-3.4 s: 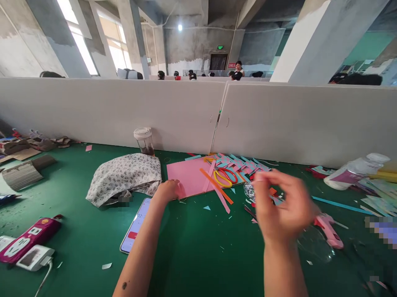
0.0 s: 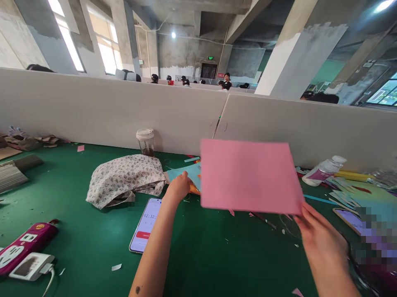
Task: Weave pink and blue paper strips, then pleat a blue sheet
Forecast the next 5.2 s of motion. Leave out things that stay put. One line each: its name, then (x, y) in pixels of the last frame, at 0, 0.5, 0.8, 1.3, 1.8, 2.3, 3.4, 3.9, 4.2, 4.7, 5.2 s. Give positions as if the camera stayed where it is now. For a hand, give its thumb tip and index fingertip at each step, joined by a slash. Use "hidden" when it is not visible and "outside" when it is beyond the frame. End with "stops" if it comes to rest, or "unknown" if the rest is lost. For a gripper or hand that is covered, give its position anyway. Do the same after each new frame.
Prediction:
pink paper sheet: (248, 177) (289, 232) (285, 227) stops
light blue paper sheet: (190, 175) (190, 175) (190, 175) (190, 175) (190, 175) (182, 176) (194, 181) (245, 203) (294, 257) (335, 271) (352, 279)
plastic pack of colored paper: (186, 177) (200, 182) (198, 180) (197, 181) (196, 179) (193, 180) (199, 179) (200, 183) (198, 181) (195, 178) (195, 178)
left hand: (185, 180)/(186, 178) (183, 183)/(188, 181) (185, 184)/(188, 185) (173, 184)/(184, 177) (176, 187)/(188, 181) (168, 187)/(179, 181) (188, 210)/(185, 200) (200, 205)/(198, 195) unknown
right hand: (307, 202)/(299, 198) (333, 249)/(356, 246) (211, 239)/(204, 230) (187, 204)/(182, 195) (184, 194)/(186, 194) (182, 204)/(184, 197) (193, 187)/(196, 192) (184, 201)/(178, 203) (218, 263)/(209, 261) outside outside

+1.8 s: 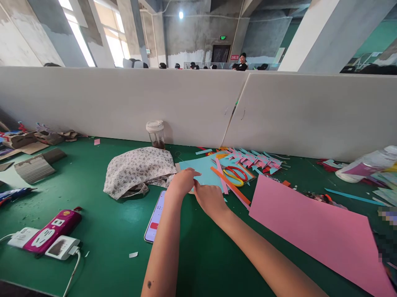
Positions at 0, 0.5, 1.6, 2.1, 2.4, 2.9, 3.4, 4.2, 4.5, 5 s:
light blue paper sheet: (207, 172) (203, 172) (203, 173) (209, 178) (224, 228) (331, 268) (297, 255) (264, 224) (255, 219) (232, 193)
left hand: (188, 182)/(201, 175) (180, 181)/(191, 175) (201, 206)/(198, 194) (214, 200)/(212, 190) unknown
right hand: (197, 189)/(199, 188) (194, 198)/(196, 191) (206, 182)/(209, 186) (198, 197)/(191, 199) (250, 289)/(235, 281) outside outside (253, 256)/(249, 244) outside/(321, 282) outside

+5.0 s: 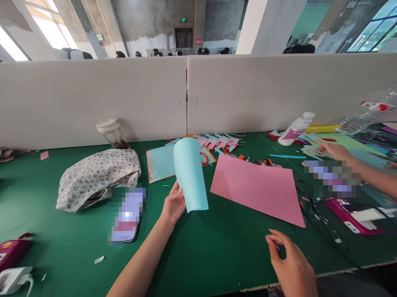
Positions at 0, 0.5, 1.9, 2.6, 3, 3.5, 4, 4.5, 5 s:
light blue paper sheet: (191, 175) (210, 187) (205, 182) stops
left hand: (184, 189)/(184, 178) (194, 193)/(194, 184) (189, 183)/(190, 180) (190, 184)/(187, 175) (189, 184)/(187, 174) (190, 185)/(187, 175) (188, 183)/(189, 176) (189, 183)/(189, 176) (187, 180)/(190, 178)
right hand: (273, 240)/(275, 233) (271, 218)/(263, 212) (208, 183)/(213, 175) stops

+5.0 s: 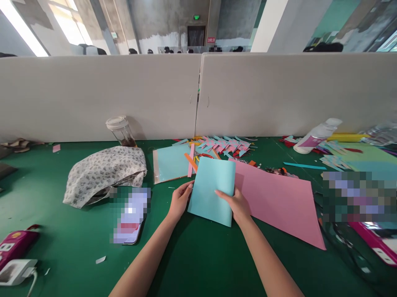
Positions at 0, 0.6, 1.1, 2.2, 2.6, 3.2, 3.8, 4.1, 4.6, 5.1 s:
light blue paper sheet: (213, 190) (214, 190) (214, 191) (212, 188) (197, 174) (216, 171) stops
left hand: (193, 185)/(197, 182) (194, 186)/(197, 184) (198, 191)/(198, 185) (196, 189)/(194, 184) (185, 184)/(181, 179) (199, 189)/(196, 181) (201, 192)/(197, 182) stops
right hand: (217, 190)/(222, 183) (216, 190)/(222, 184) (217, 191)/(223, 184) (220, 187)/(223, 181) (205, 199)/(207, 186) (213, 191)/(215, 190) stops

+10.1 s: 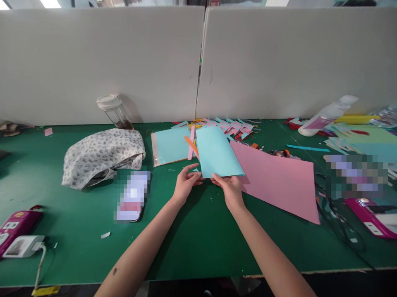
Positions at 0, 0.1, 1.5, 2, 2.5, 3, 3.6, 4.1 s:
light blue paper sheet: (217, 153) (217, 153) (217, 153) (217, 153) (217, 153) (217, 154) (215, 179) (222, 212)
left hand: (201, 172)/(198, 165) (202, 172)/(198, 165) (204, 173)/(198, 166) (204, 174)/(198, 167) (204, 174)/(199, 167) (206, 176)/(199, 168) (202, 213)/(188, 208) (203, 243)/(188, 232)
right hand: (214, 174)/(218, 170) (214, 174)/(218, 170) (213, 174)/(218, 170) (213, 174)/(218, 170) (213, 174)/(217, 170) (212, 175)/(217, 171) (243, 203)/(240, 200) (253, 234)/(254, 216)

